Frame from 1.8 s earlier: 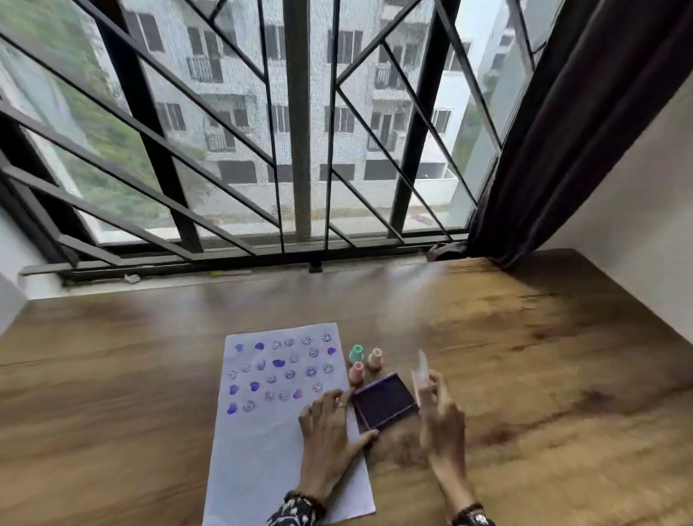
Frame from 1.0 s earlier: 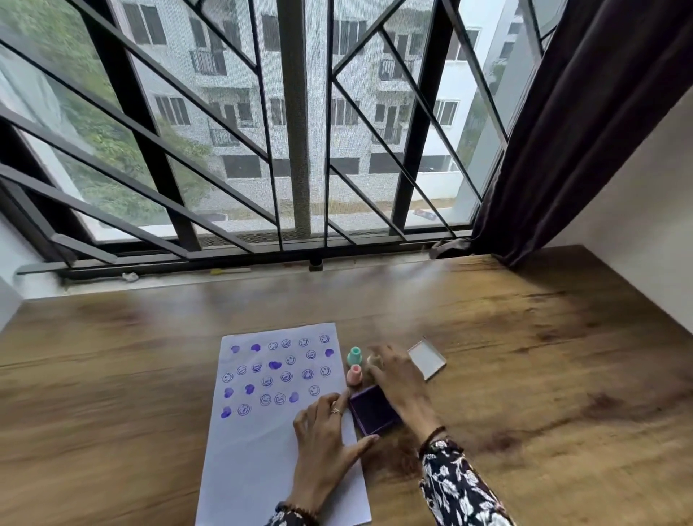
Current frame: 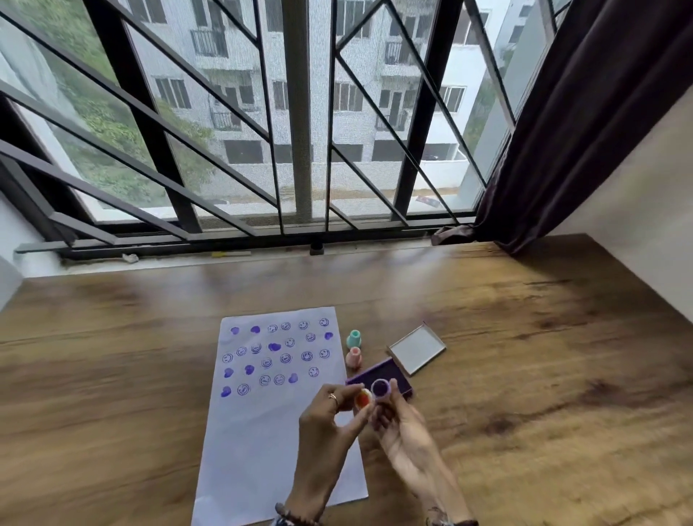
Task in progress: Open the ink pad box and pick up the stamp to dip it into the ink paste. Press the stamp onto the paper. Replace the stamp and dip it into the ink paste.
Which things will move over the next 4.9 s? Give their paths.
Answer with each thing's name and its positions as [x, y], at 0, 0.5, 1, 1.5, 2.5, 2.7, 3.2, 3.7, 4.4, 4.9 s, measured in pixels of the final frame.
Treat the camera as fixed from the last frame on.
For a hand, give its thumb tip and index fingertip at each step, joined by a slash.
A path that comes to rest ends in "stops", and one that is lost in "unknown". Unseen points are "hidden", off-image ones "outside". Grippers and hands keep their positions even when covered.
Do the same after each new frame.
cream stamp: [380, 388] [389, 400] [404, 348] [388, 387] [330, 339] [327, 362] [331, 359] [383, 389] [365, 399] [364, 385]
stamp cap with red heart sticker: [363, 400] [343, 439] [343, 439] [343, 439] [343, 439] [343, 439] [343, 439] [345, 440] [352, 397] [358, 385]
left hand: [373, 409]/[370, 392] [369, 431]/[344, 380] [372, 411]/[350, 368] [372, 408]/[350, 367] [288, 448]/[288, 419] [288, 445]/[289, 416] [294, 447]/[291, 402] [352, 447]/[355, 417] [353, 406]/[353, 395] [363, 395]/[363, 377]
right hand: [388, 382]/[375, 391] [397, 390]/[386, 398] [389, 343]/[400, 346] [370, 397]/[382, 392] [324, 337]/[329, 338] [318, 362]/[327, 359] [329, 355]/[335, 350] [387, 387]/[380, 386] [359, 407]/[360, 388] [368, 381]/[365, 381]

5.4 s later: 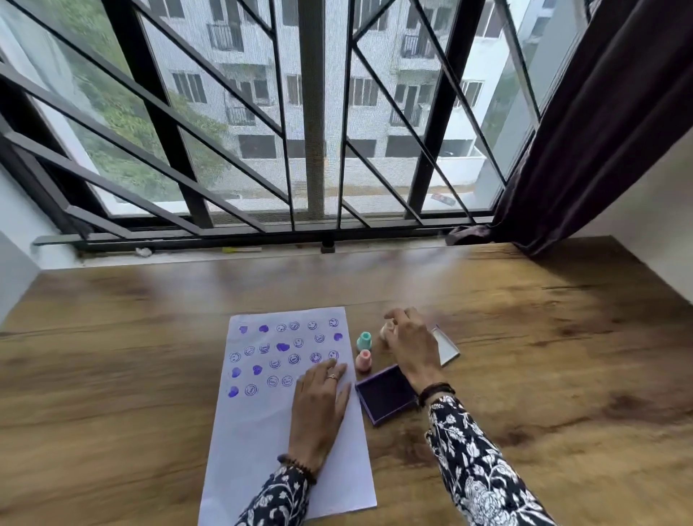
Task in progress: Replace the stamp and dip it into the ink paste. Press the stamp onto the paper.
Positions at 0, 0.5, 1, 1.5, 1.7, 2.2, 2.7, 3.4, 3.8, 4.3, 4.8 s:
pink stamp: [364, 361] [365, 356] [376, 358] [397, 376] [403, 385] [409, 361] [395, 379] [357, 389] [288, 402] [233, 398] [230, 411]
pink stamp cap with yellow smiley: hidden hidden [368, 356] [358, 391] [362, 404] [362, 406] [361, 407] [269, 422] [226, 443] [209, 463] [202, 465]
left hand: [347, 386]/[343, 365] [344, 373]/[341, 354] [377, 367]/[370, 350] [364, 397]/[364, 383] [368, 411]/[368, 394] [368, 414]/[368, 396] [368, 415]/[366, 394] [276, 431]/[280, 408] [232, 453]/[240, 425] [214, 472]/[221, 449] [209, 472]/[219, 446]
right hand: [392, 323]/[388, 313] [359, 357]/[362, 348] [384, 355]/[369, 351] [404, 376]/[393, 374] [408, 382]/[403, 379] [407, 355]/[408, 360] [382, 395]/[387, 387] [352, 383]/[353, 381] [291, 395]/[283, 403] [220, 396]/[230, 393] [214, 412]/[223, 407]

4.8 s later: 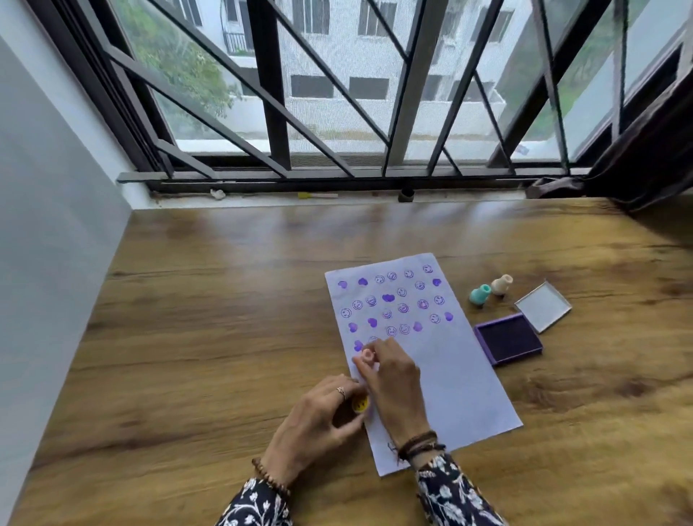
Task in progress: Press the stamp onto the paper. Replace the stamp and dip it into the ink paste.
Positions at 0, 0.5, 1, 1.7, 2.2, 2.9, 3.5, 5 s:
pink stamp: [367, 356] [397, 336] [446, 353] [506, 355] [501, 298] stops
teal stamp: [480, 295] [480, 295] [480, 295] [480, 295] [480, 295] [524, 304] [550, 329] [516, 336]
pink stamp cap with yellow smiley: [361, 403] [361, 404] [413, 353] [511, 356] hidden hidden hidden hidden
teal stamp cap with yellow sticker: hidden hidden hidden hidden hidden [517, 305] [500, 340] [485, 366]
left hand: [371, 410]/[372, 387] [370, 410]/[372, 387] [419, 363]/[417, 350] [521, 370]/[510, 356] [480, 307]/[469, 284] [521, 317]/[524, 294] [508, 353]/[506, 328] [493, 376]/[494, 347]
right hand: [354, 356]/[361, 352] [399, 331]/[394, 339] [462, 363]/[446, 345] [536, 347]/[521, 349] [507, 295]/[514, 283] [531, 304]/[526, 293] [557, 320]/[545, 322] [511, 339]/[516, 328]

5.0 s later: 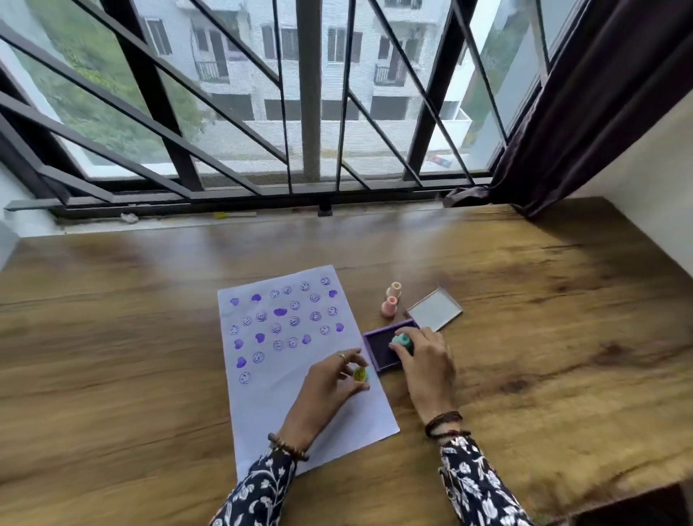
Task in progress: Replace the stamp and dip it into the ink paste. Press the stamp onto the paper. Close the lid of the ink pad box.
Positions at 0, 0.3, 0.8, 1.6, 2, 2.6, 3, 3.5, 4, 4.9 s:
teal stamp: [401, 342] [352, 355] [264, 329] [286, 356] [299, 369] [343, 394] [373, 388] [377, 377] [378, 368] [361, 308]
teal stamp cap with yellow sticker: [360, 374] [276, 403] [236, 411] [231, 412] [240, 379] [325, 398] [357, 389] [362, 379] [371, 367] hidden
left hand: [367, 384]/[368, 354] [285, 414]/[284, 388] [242, 424]/[246, 393] [238, 421]/[244, 393] [246, 387]/[245, 376] [325, 401]/[328, 399] [360, 394]/[360, 392] [363, 382]/[361, 384] [382, 384]/[369, 371] [375, 331]/[352, 307]
right hand: [394, 345]/[399, 334] [336, 359]/[342, 344] [245, 332]/[253, 314] [269, 354]/[275, 348] [291, 375]/[288, 361] [340, 407]/[338, 385] [373, 401]/[371, 376] [380, 390]/[374, 365] [385, 361]/[379, 365] [442, 315]/[458, 291]

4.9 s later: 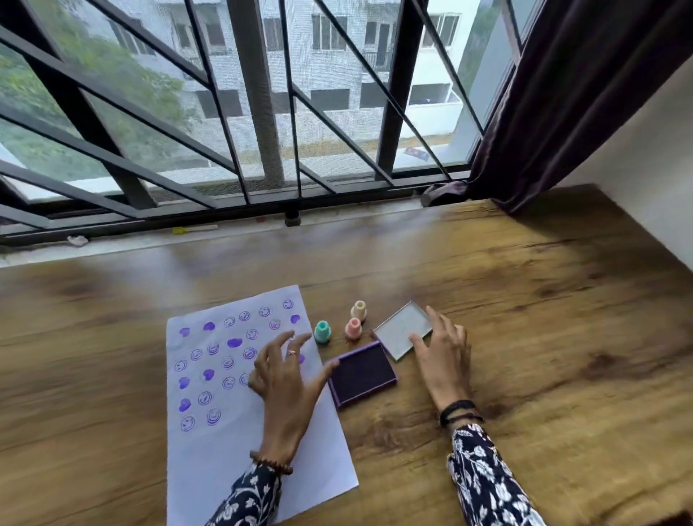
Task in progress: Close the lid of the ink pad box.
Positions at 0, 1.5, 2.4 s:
ink pad lid: [404, 330] [358, 380] [360, 369]
left hand: [335, 360]/[310, 333] [338, 397]/[326, 348] [344, 397]/[330, 351]
right hand: [413, 333]/[430, 305] [336, 401]/[359, 365] [335, 388]/[379, 338]

